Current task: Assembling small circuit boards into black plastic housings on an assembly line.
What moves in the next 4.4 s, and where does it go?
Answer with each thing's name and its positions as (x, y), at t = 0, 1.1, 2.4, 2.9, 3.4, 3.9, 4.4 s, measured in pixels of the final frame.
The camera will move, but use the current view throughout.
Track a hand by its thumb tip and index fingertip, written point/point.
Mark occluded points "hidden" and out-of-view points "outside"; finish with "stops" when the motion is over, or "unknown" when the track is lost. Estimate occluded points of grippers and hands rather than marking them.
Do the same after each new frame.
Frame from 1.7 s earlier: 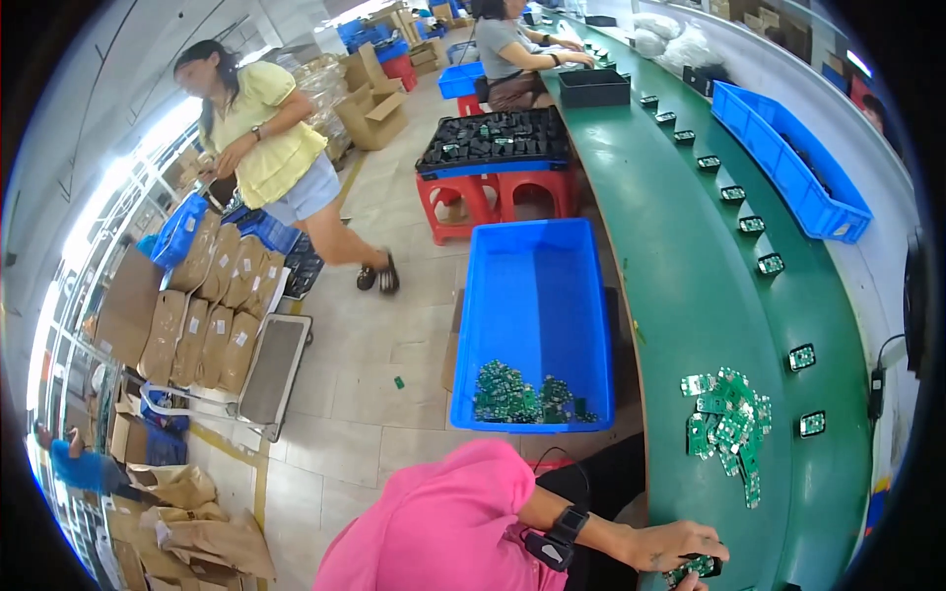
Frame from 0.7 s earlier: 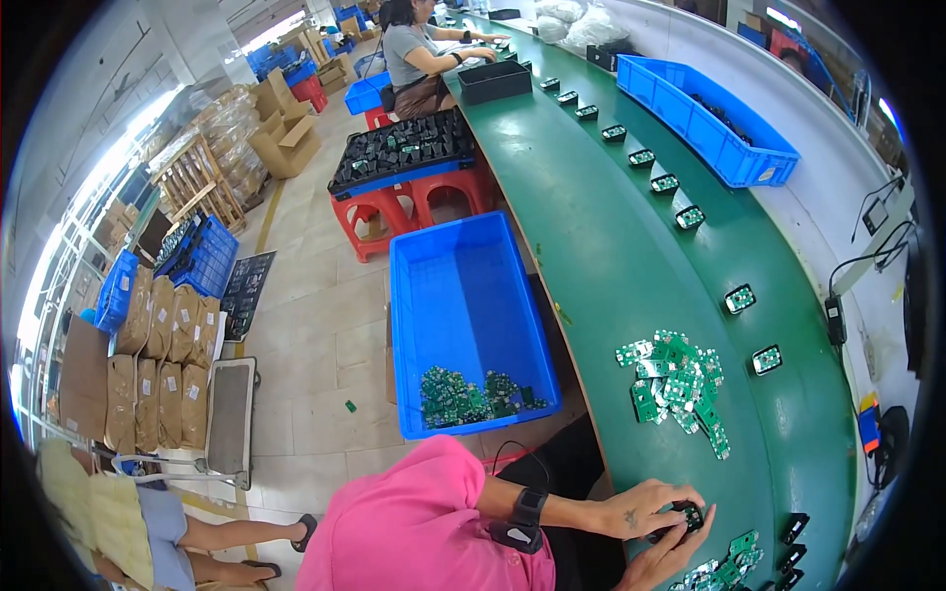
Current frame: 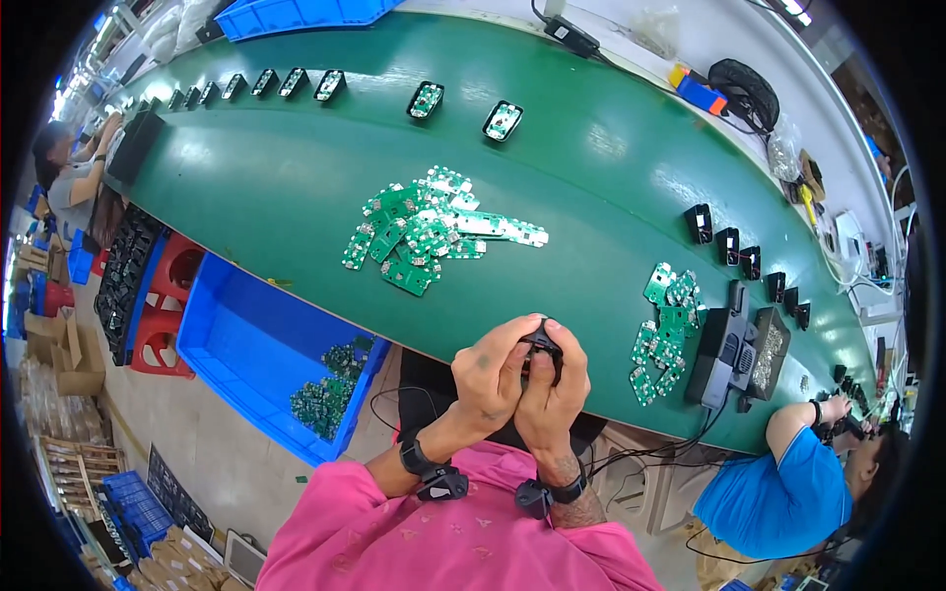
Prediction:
black housing with green circuit board: (541, 349) (547, 340) (574, 334) (572, 347) (561, 335) (569, 140) (547, 133)
black plastic housing: (698, 223) (698, 223) (698, 223) (698, 223) (698, 223) (698, 223) (677, 197)
left hand: (522, 340)/(530, 319) (534, 323)/(539, 299) (537, 365)/(555, 308) (567, 380)/(579, 311) (566, 362)/(569, 301) (528, 342)/(528, 322) (533, 348)/(534, 329)
right hand: (539, 353)/(551, 325) (561, 330)/(534, 318) (550, 351)/(571, 312) (583, 341)/(549, 336) (576, 330)/(547, 321) (554, 156)/(574, 139) (668, 195)/(698, 178)

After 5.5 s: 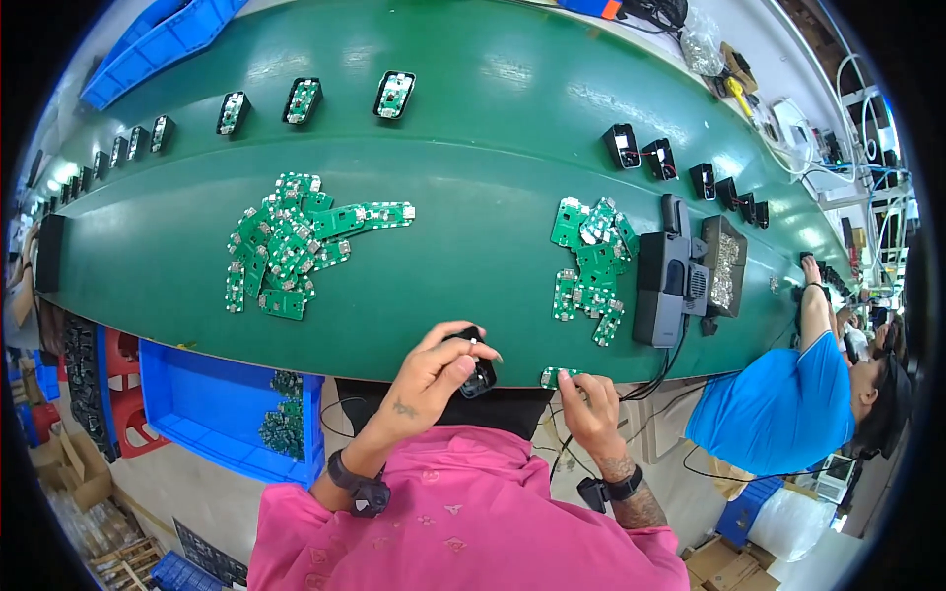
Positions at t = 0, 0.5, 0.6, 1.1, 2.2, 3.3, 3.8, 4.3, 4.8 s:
black plastic housing: (473, 365) (481, 370) (466, 376) (453, 402) (438, 369) (392, 392) (392, 392) (398, 385) (426, 372)
small green circuit board: (559, 378) (504, 362) (490, 368) (458, 381) (438, 386) (421, 403) (420, 399) (420, 392) (430, 386)
left hand: (474, 357)/(486, 356) (481, 377)/(480, 386) (477, 379)/(477, 388) (466, 389)/(471, 378) (454, 389)/(451, 330) (426, 402)/(431, 343) (424, 401)/(426, 346) (425, 388)/(423, 336) (440, 399)/(417, 325)
right hand: (568, 391)/(566, 373) (515, 374)/(515, 361) (501, 379)/(500, 363) (490, 382)/(477, 367) (466, 378)/(454, 370) (461, 396)/(463, 393) (458, 389)/(463, 390) (447, 378)/(455, 380) (446, 366)/(444, 359)

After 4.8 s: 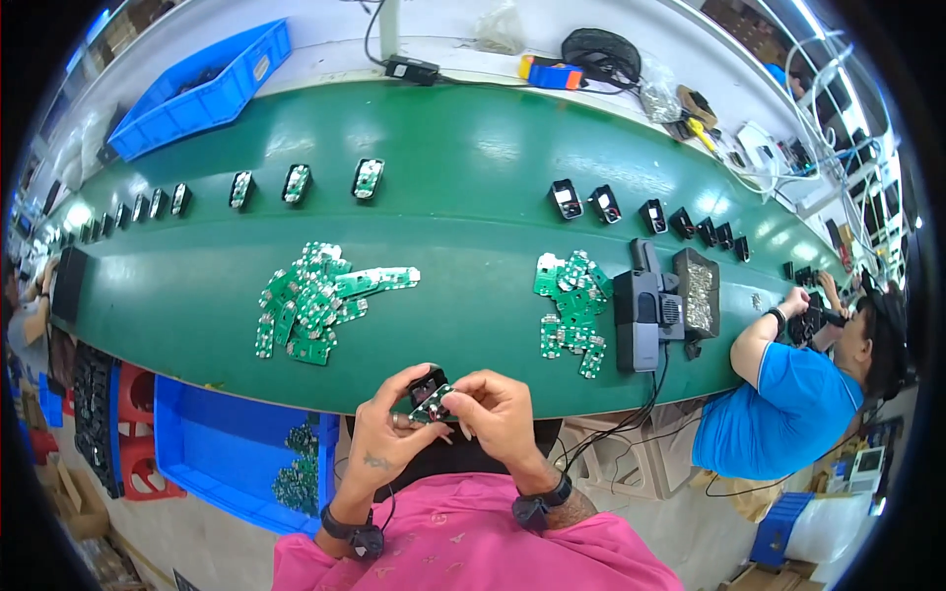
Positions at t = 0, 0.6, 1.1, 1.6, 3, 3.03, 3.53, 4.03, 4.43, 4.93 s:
black plastic housing: (429, 392) (455, 389) (438, 383) (431, 384) (431, 176) stops
black plastic housing: (565, 199) (565, 199) (565, 199) (565, 199) (539, 196) (544, 195) (439, 375) (420, 370) (458, 392) (467, 391)
small green circuit board: (433, 405) (450, 399) (440, 392) (431, 384) (431, 176) stops
small green circuit board: hidden hidden hidden hidden hidden hidden hidden (512, 409) (510, 387) (479, 401)
left hand: (444, 429)/(421, 367) (447, 404)/(435, 368) (431, 399)/(428, 353) (434, 379)/(434, 357) (420, 344)/(417, 333) (421, 344)/(416, 332) (463, 396)/(441, 356) (444, 395)/(440, 378) (485, 411)/(480, 408) (489, 423)/(466, 364)
right hand: (447, 398)/(445, 393) (439, 400)/(448, 416) (459, 389)/(468, 401) (452, 382)/(455, 356) (525, 178)/(551, 174) (532, 184)/(557, 179) (461, 409)/(479, 346) (535, 428)/(524, 423) (527, 406)/(527, 393) (508, 417)/(503, 409)

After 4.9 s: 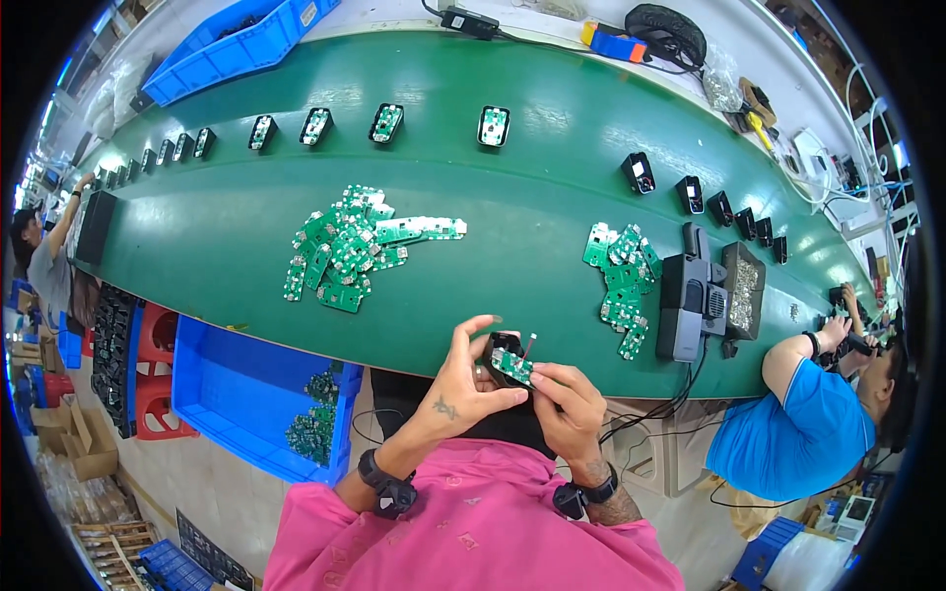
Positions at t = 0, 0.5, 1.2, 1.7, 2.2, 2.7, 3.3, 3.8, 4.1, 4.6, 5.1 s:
black plastic housing: (504, 356) (502, 350) (488, 338) (483, 351) (478, 350) (513, 350) (532, 355) (521, 356) (519, 338) (506, 333) (513, 325)
small green circuit board: (513, 366) (504, 358) (493, 354) (489, 371) (489, 366) (509, 360) (533, 363) (520, 360) (519, 341) (506, 331) (512, 325)
left hand: (521, 391)/(504, 326) (501, 374)/(504, 324) (496, 370)/(497, 317) (488, 383)/(510, 338) (483, 381)/(508, 334) (480, 367)/(477, 312) (478, 337)/(482, 293) (464, 346)/(468, 296) (496, 333)/(498, 304) (491, 326)/(491, 302) (501, 325)/(502, 298)
right hand: (540, 387)/(537, 378) (544, 375)/(537, 360) (522, 370)/(524, 368) (516, 386)/(519, 384) (509, 377)/(511, 376) (499, 344)/(501, 348) (497, 334)/(492, 350) (495, 343)/(498, 354) (517, 342)/(530, 334) (515, 339)/(521, 303) (516, 332)/(519, 300)

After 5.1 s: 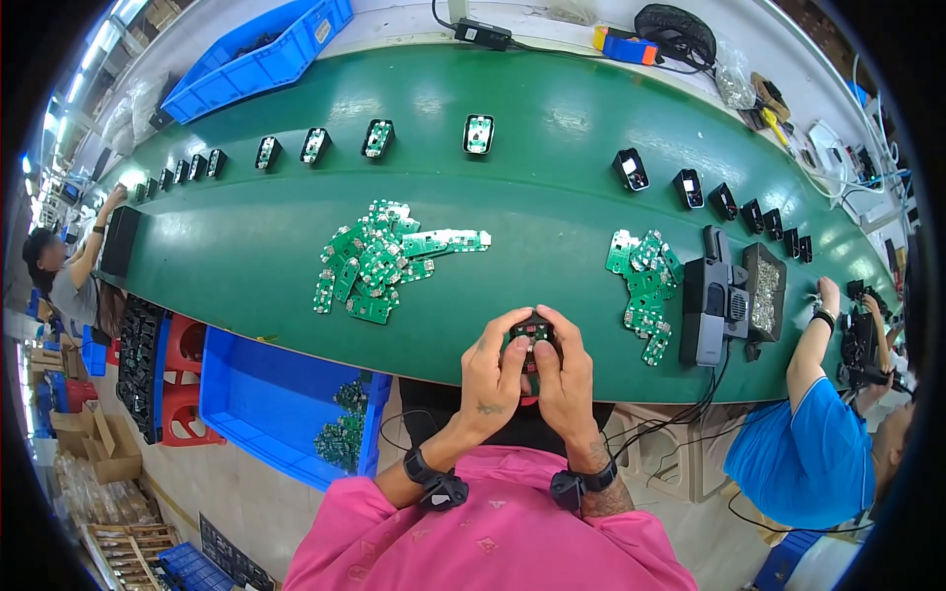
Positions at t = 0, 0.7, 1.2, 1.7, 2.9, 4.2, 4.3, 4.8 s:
black plastic housing: (532, 340) (541, 159) (506, 140) stops
black plastic housing: (631, 168) (631, 168) (636, 177) (509, 324) (457, 320) (527, 346) stops
small green circuit board: (531, 340) (541, 159) (506, 139) stops
small green circuit board: hidden hidden hidden hidden (539, 375) (523, 359) stops
left hand: (522, 337)/(523, 311) (501, 321)/(489, 294) (509, 323)/(510, 317) (530, 343)/(493, 290) (462, 327)/(461, 328) (532, 386)/(517, 317) (528, 382)/(520, 320) (524, 373)/(522, 325)
right hand: (538, 344)/(540, 312) (545, 159)/(550, 143) (579, 137)/(605, 125) (493, 344)/(511, 309) (533, 414)/(532, 380) (542, 357)/(554, 330) (541, 357)/(552, 332) (531, 381)/(526, 371)

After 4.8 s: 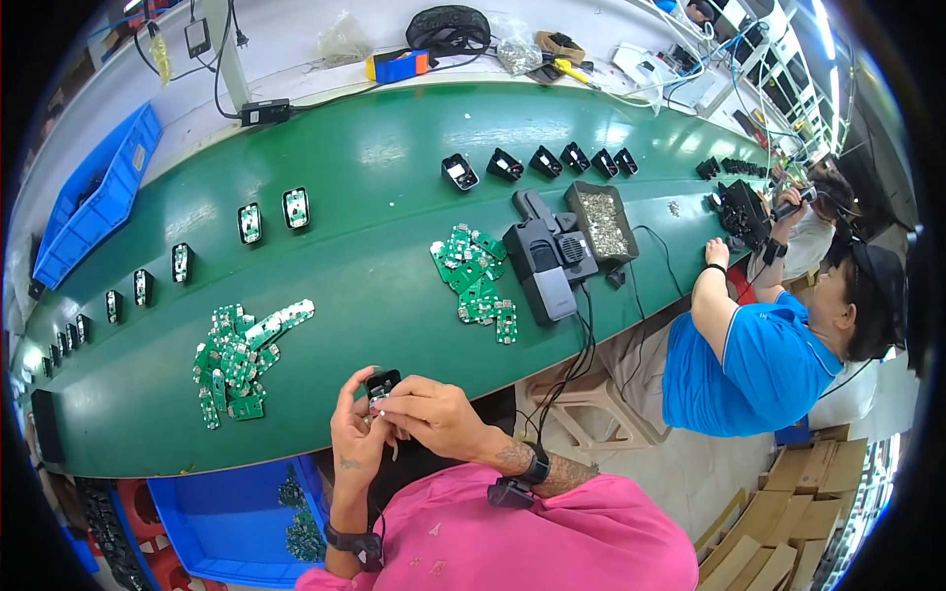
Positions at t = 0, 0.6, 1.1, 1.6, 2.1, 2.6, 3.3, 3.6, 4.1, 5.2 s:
black plastic housing: (383, 387) (366, 382) (382, 396) (386, 401) (376, 392) (375, 386) (389, 377) (395, 359) (386, 352) (361, 402)
small green circuit board: (380, 403) (380, 396) (392, 413) (395, 412) (382, 401) (382, 403) (388, 375) (395, 359) (386, 352) hidden
left hand: (389, 408)/(368, 368) (378, 410)/(343, 365) (393, 428)/(365, 375) (393, 425)/(369, 379) (394, 425)/(357, 375) (387, 401)/(362, 367) (379, 386)/(366, 358) (385, 374)/(376, 349) (381, 365)/(371, 340) (358, 413)/(342, 381)
right hand: (394, 414)/(383, 407) (401, 409)/(404, 407) (411, 419)/(415, 417) (406, 414)/(413, 413) (394, 393)/(391, 392) (388, 402)/(400, 413) (400, 374)/(417, 380) (403, 365)/(391, 333) (392, 359)/(381, 333) (371, 405)/(358, 388)

